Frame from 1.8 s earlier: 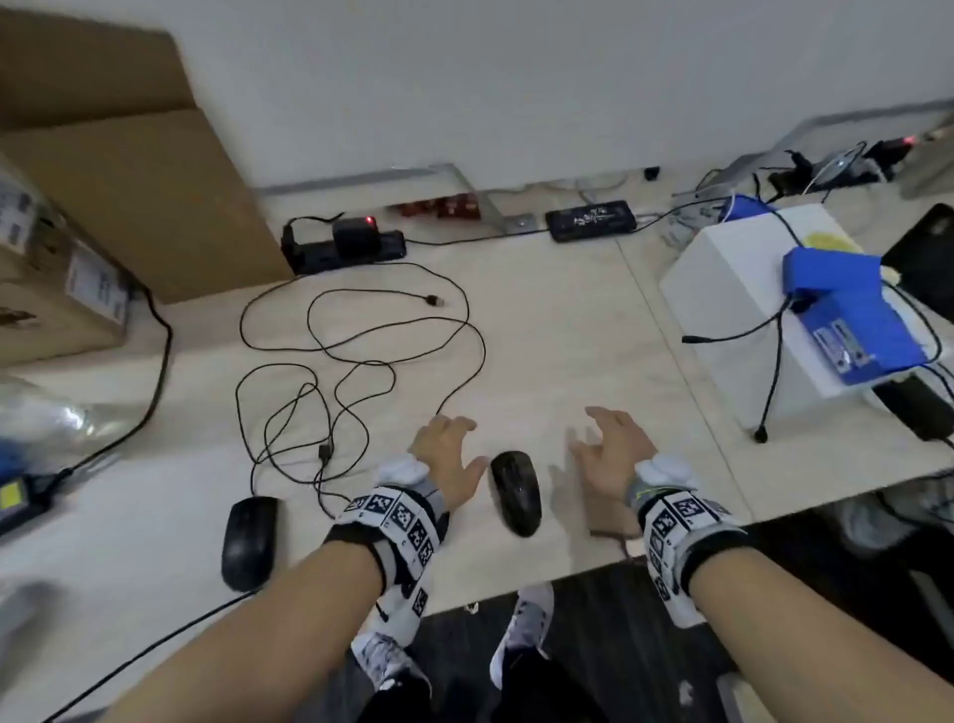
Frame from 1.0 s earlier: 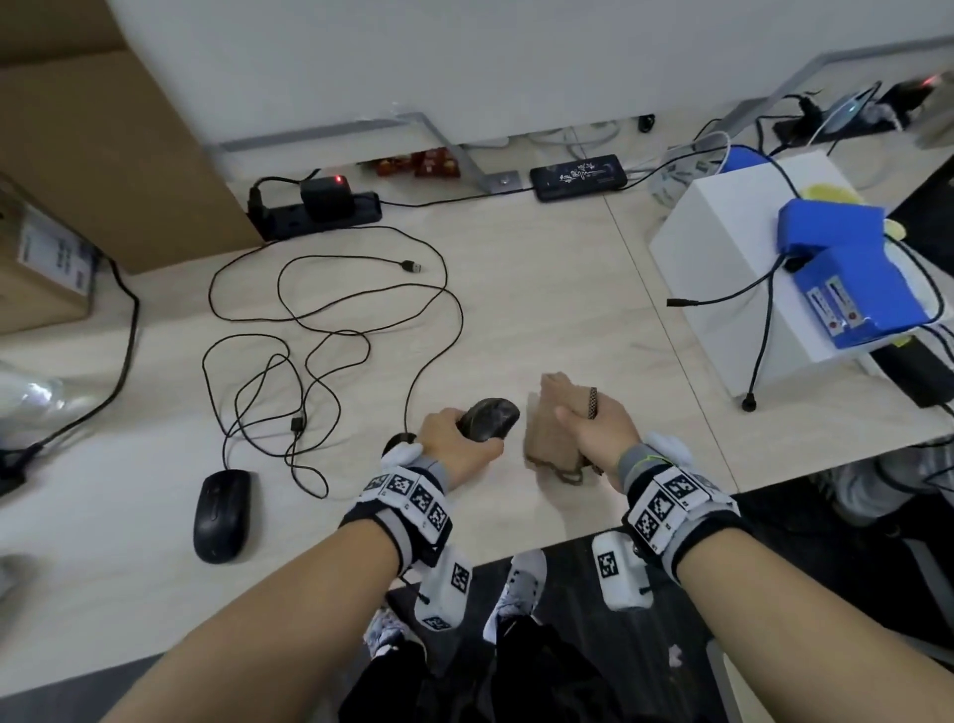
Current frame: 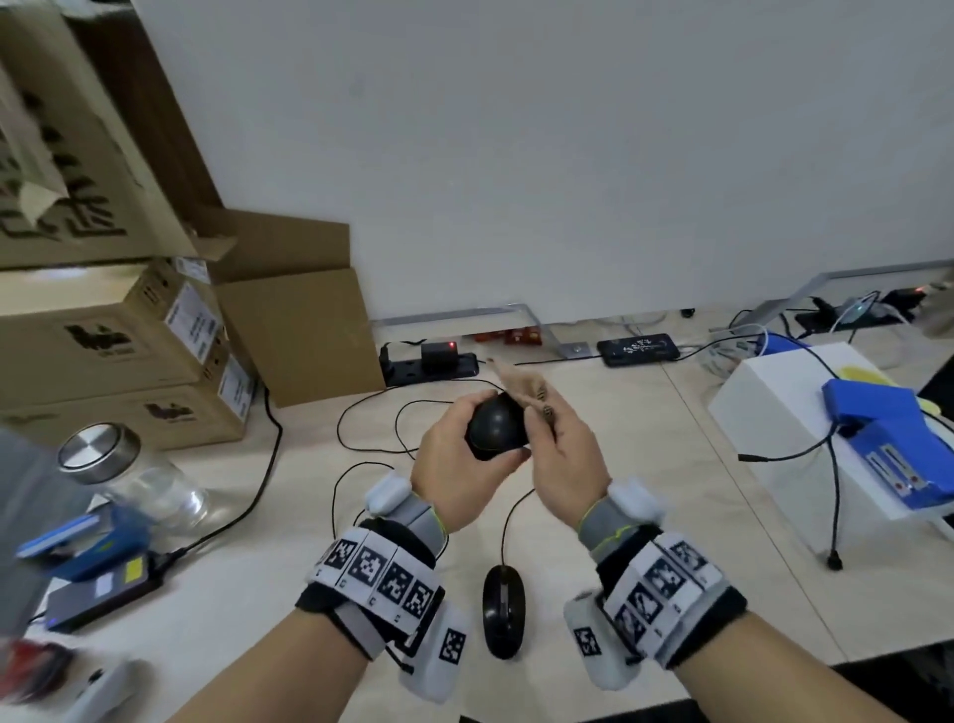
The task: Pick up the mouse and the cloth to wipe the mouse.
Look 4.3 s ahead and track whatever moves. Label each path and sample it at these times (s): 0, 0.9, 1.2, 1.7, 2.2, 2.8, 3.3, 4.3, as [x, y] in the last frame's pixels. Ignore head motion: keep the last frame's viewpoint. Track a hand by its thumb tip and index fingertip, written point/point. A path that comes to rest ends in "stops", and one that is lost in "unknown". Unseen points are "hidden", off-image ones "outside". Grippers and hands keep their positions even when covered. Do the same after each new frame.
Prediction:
black wireless mouse: [496, 425] [487, 412] [488, 445] [516, 404] [514, 416] [516, 396] [504, 419] [502, 428]
brown cloth: [520, 388] [530, 381] [510, 403] [594, 372] [545, 388] [581, 385] [570, 383] [564, 384]
left hand: [526, 449]/[501, 399] [508, 423]/[502, 380] [489, 409]/[507, 389] [514, 428]/[511, 391] [520, 432]/[516, 396] [507, 418]/[503, 394] [492, 405]/[508, 393] [509, 412]/[521, 403]
right hand: [528, 408]/[511, 384] [525, 399]/[515, 364] [534, 424]/[518, 378] [604, 356]/[596, 349] [552, 393]/[547, 381] [594, 372]/[578, 364] [571, 381]/[565, 363] [578, 380]/[567, 361]

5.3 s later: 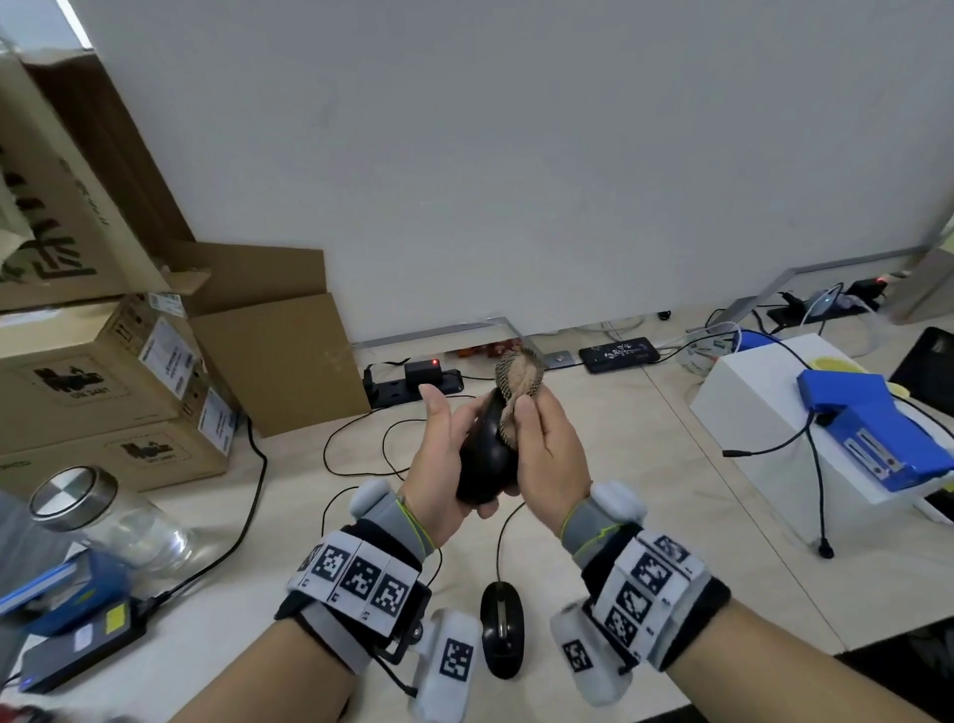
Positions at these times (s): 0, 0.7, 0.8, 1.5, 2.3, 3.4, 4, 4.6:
black wireless mouse: [486, 449] [486, 434] [486, 434] [498, 440] [484, 439] [477, 447] [466, 427] [485, 438]
brown cloth: [519, 388] [542, 401] [550, 395] [553, 409] [509, 398] [502, 402] [491, 384] [541, 404]
left hand: [432, 384]/[515, 397] [410, 380]/[505, 390] [410, 379]/[504, 388] [451, 388]/[521, 403] [463, 410]/[508, 412] [502, 461]/[491, 439] [481, 409]/[481, 385] [455, 402]/[496, 435]
right hand: [521, 398]/[500, 399] [548, 363]/[514, 382] [572, 358]/[533, 363] [564, 386]/[546, 405] [517, 409]/[500, 403] [515, 412]/[500, 414] [509, 413]/[494, 385] [547, 377]/[539, 379]

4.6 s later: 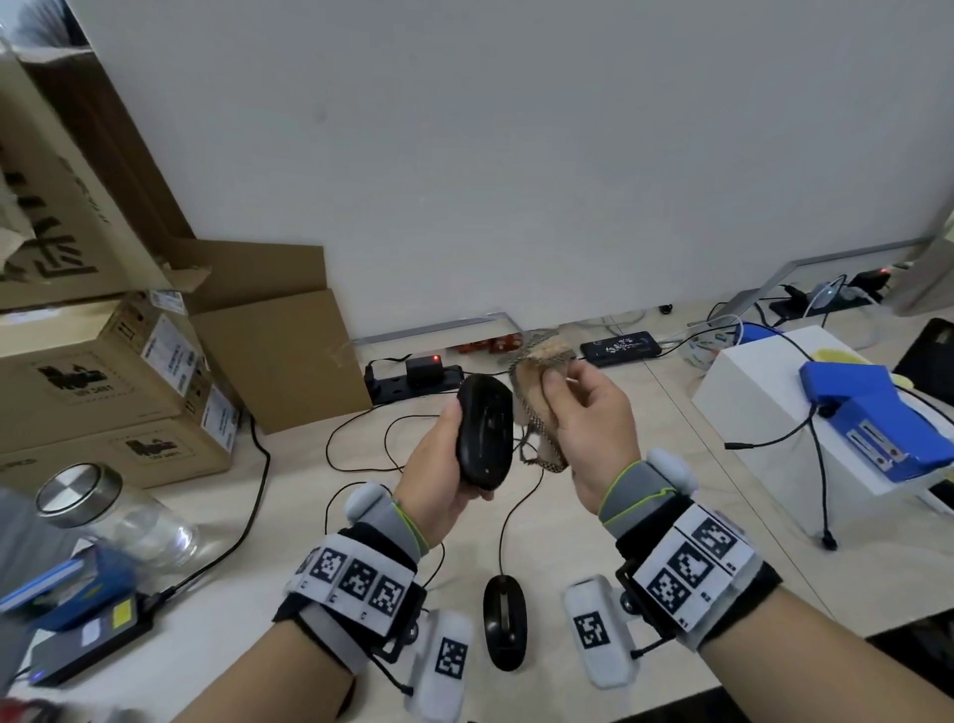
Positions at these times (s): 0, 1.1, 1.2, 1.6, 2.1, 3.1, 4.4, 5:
black wireless mouse: [484, 431] [456, 419] [462, 419] [469, 423] [483, 439] [465, 426] [460, 416] [463, 443]
brown cloth: [540, 397] [554, 394] [560, 401] [510, 409] [505, 403] [463, 460] [441, 442] [519, 374]
left hand: [454, 395]/[496, 428] [423, 395]/[475, 417] [430, 395]/[480, 417] [447, 389]/[496, 411] [461, 398]/[501, 426] [438, 408]/[488, 415] [436, 402]/[477, 407] [447, 413]/[489, 420]
right hand: [546, 369]/[538, 371] [559, 372]/[557, 350] [564, 371]/[557, 346] [498, 416]/[506, 395] [489, 394]/[494, 381] [476, 468]/[453, 436] [460, 464]/[440, 418] [514, 388]/[512, 361]

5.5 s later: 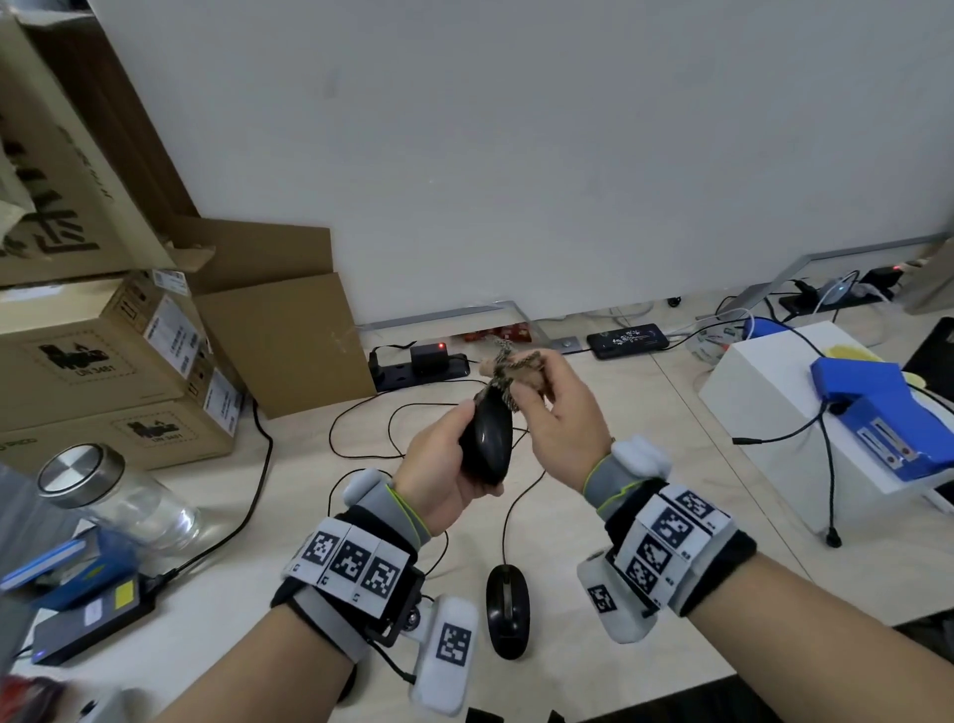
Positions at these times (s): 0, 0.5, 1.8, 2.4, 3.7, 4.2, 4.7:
black wireless mouse: [487, 437] [474, 413] [482, 449] [494, 411] [472, 397] [463, 417] [486, 431]
brown cloth: [516, 373] [447, 456] [498, 393] [560, 369] [541, 381] [485, 407] [505, 390]
left hand: [474, 400]/[499, 420] [410, 371]/[493, 408] [431, 370]/[523, 404] [513, 442]/[504, 421] [464, 401]/[472, 394] [458, 392]/[488, 389] [469, 397]/[495, 389]
right hand: [514, 384]/[509, 368] [463, 483]/[440, 455] [501, 409]/[484, 384] [560, 369]/[552, 372] [535, 374]/[527, 369] [499, 440]/[479, 406] [510, 399]/[501, 377]

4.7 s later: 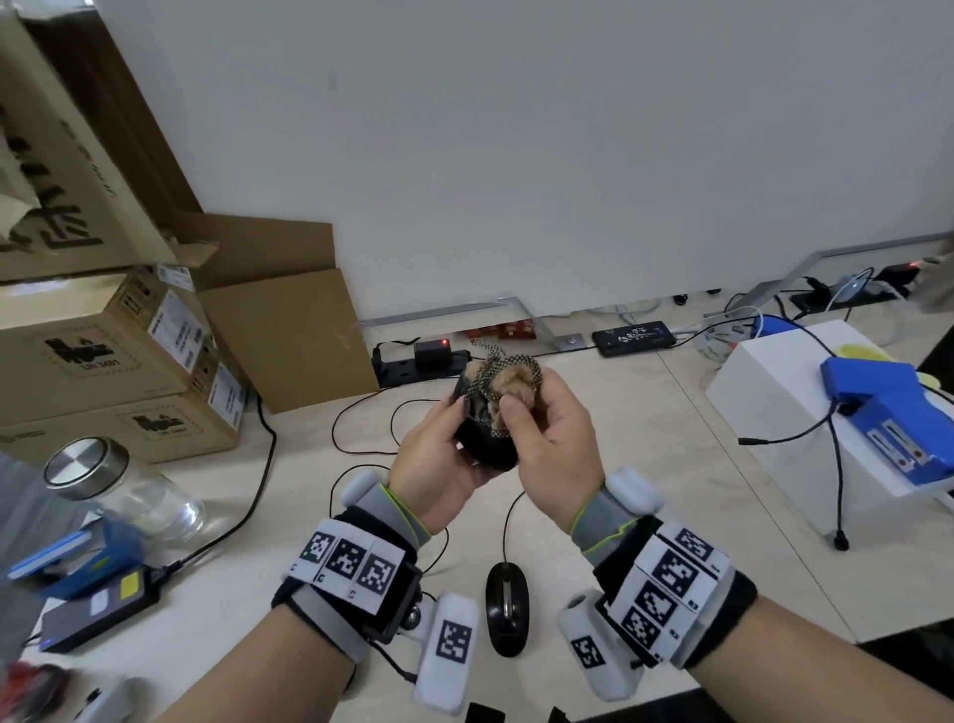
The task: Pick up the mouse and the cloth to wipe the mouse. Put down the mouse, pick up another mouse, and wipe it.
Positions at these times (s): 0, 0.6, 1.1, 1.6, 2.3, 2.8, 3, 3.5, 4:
black wireless mouse: [483, 429] [480, 444] [494, 443] [574, 513] [649, 579] [628, 571] [628, 571] [628, 571] hidden
brown cloth: [502, 388] [490, 401] [504, 414] [648, 487] [705, 539] [585, 518] [548, 540] [488, 539] [504, 538]
left hand: [467, 395]/[494, 387] [455, 391]/[511, 404] [470, 396]/[516, 409] [581, 495]/[569, 504] [658, 547]/[593, 519] [602, 550]/[571, 513] [546, 535]/[537, 526] [444, 498]/[463, 504] [475, 518]/[489, 512]
right hand: [507, 397]/[499, 375] [500, 419]/[478, 393] [511, 430]/[490, 398] [649, 477]/[659, 488] [695, 521]/[700, 526] [596, 533]/[583, 524] [547, 521]/[544, 529] [498, 524]/[513, 539] [512, 516]/[507, 521]

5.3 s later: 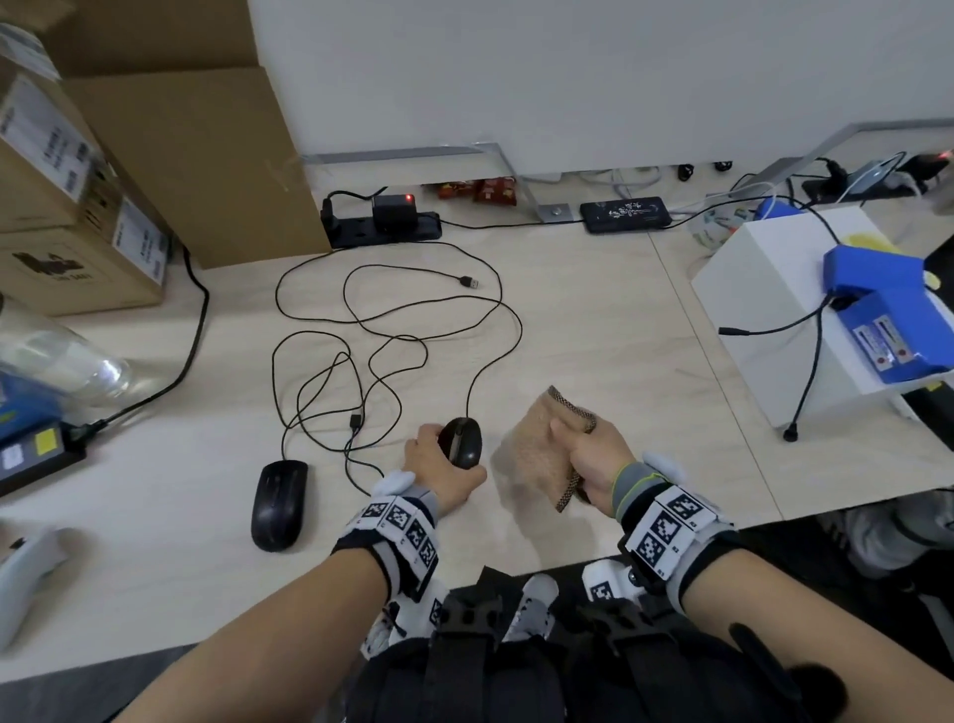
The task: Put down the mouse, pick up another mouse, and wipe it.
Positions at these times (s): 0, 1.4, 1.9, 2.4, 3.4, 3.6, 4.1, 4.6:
brown cloth: [543, 447] [453, 275] [491, 293] [492, 248] [514, 295] [518, 267] [518, 284] [422, 290]
glossy black wired mouse: [459, 444] [443, 341] [446, 331] [426, 321] [425, 317] [429, 315] stops
left hand: [485, 471]/[447, 433] [367, 258]/[471, 283] [384, 252]/[469, 279] [456, 358]/[441, 301] [451, 345]/[444, 296] [454, 346]/[447, 294] [435, 314]/[421, 261] [350, 245]/[432, 259]
right hand: [550, 423]/[545, 415] [477, 279]/[453, 283] [504, 264]/[485, 280] [498, 269]/[486, 269] [532, 268]/[511, 267] [530, 255]/[507, 253] [539, 251]/[509, 249] [439, 334]/[400, 299]

